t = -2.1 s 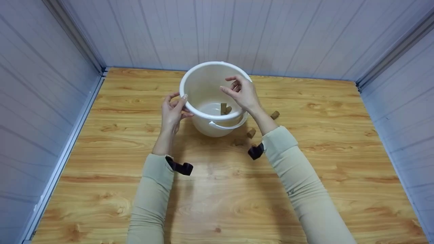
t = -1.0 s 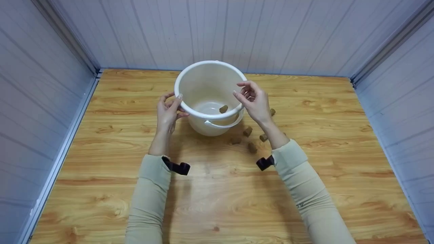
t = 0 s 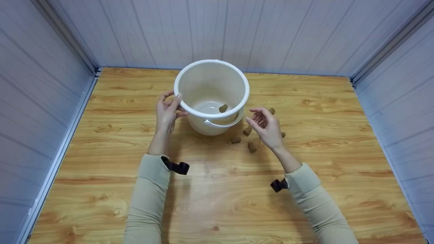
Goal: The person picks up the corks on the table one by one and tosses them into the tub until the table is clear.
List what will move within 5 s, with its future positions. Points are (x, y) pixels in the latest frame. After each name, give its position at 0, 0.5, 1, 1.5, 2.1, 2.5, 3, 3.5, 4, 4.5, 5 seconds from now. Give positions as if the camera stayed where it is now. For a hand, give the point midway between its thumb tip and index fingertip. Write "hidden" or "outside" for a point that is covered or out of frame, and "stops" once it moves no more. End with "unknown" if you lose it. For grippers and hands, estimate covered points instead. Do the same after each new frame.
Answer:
brown cork: (252, 147) (252, 147) (252, 147) (252, 147) (252, 147) (252, 147) (251, 145) (251, 145) (250, 146) (249, 144) (246, 141)
right hand: (246, 114) (246, 127) (245, 137) (248, 142) (249, 145) (249, 145) (248, 146) (248, 146) (247, 146) (246, 144) (244, 141)

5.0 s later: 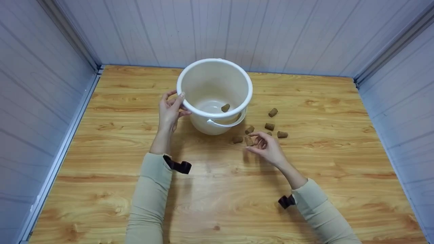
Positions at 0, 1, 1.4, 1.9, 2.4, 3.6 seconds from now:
brown cork: (249, 141) (244, 130) (241, 120) (234, 107) (227, 96) (219, 79)
right hand: (246, 141) (241, 129) (238, 120) (231, 107) (225, 96) (216, 80)

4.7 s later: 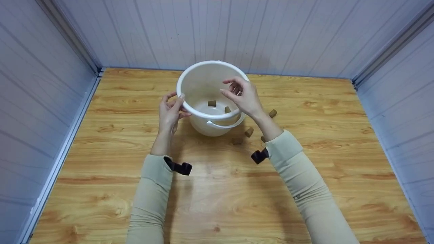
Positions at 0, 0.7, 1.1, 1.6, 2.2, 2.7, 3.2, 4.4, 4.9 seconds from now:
right hand: (220, 86) (229, 94) (236, 101) (244, 111) (253, 120) (259, 125) (262, 131) (266, 136) (264, 136)

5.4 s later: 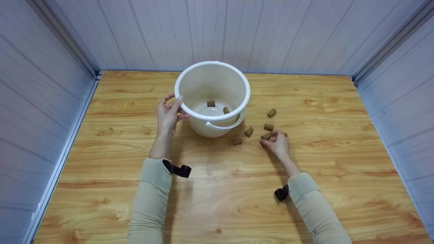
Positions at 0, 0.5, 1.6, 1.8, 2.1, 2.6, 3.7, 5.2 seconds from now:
brown cork: (266, 136) (266, 136) (267, 135) (267, 134) (267, 132) (263, 126) (247, 116) (228, 93)
right hand: (264, 135) (265, 135) (265, 135) (265, 134) (264, 132) (260, 126) (245, 117) (225, 94)

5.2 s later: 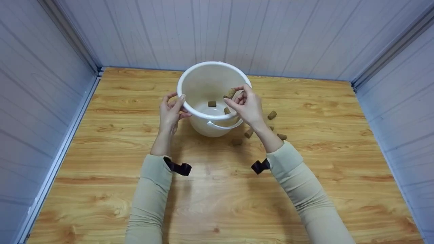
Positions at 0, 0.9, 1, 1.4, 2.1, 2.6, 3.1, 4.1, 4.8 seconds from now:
brown cork: (230, 94) (225, 85) (225, 85) (219, 110) hidden hidden hidden hidden hidden
right hand: (227, 94) (222, 85) (222, 84) (221, 83) (224, 83) (231, 87) (238, 93) (252, 111) (260, 121)

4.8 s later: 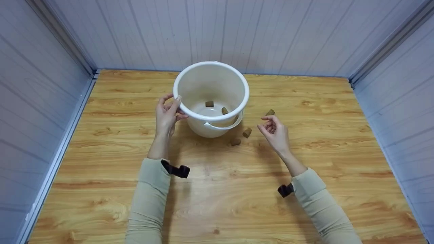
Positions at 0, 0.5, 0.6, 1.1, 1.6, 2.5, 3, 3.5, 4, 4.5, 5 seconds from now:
right hand: (258, 121) (263, 127) (264, 127) (269, 131) (273, 134) (279, 134) (280, 135) (278, 135) (278, 136) (276, 137) (272, 135)

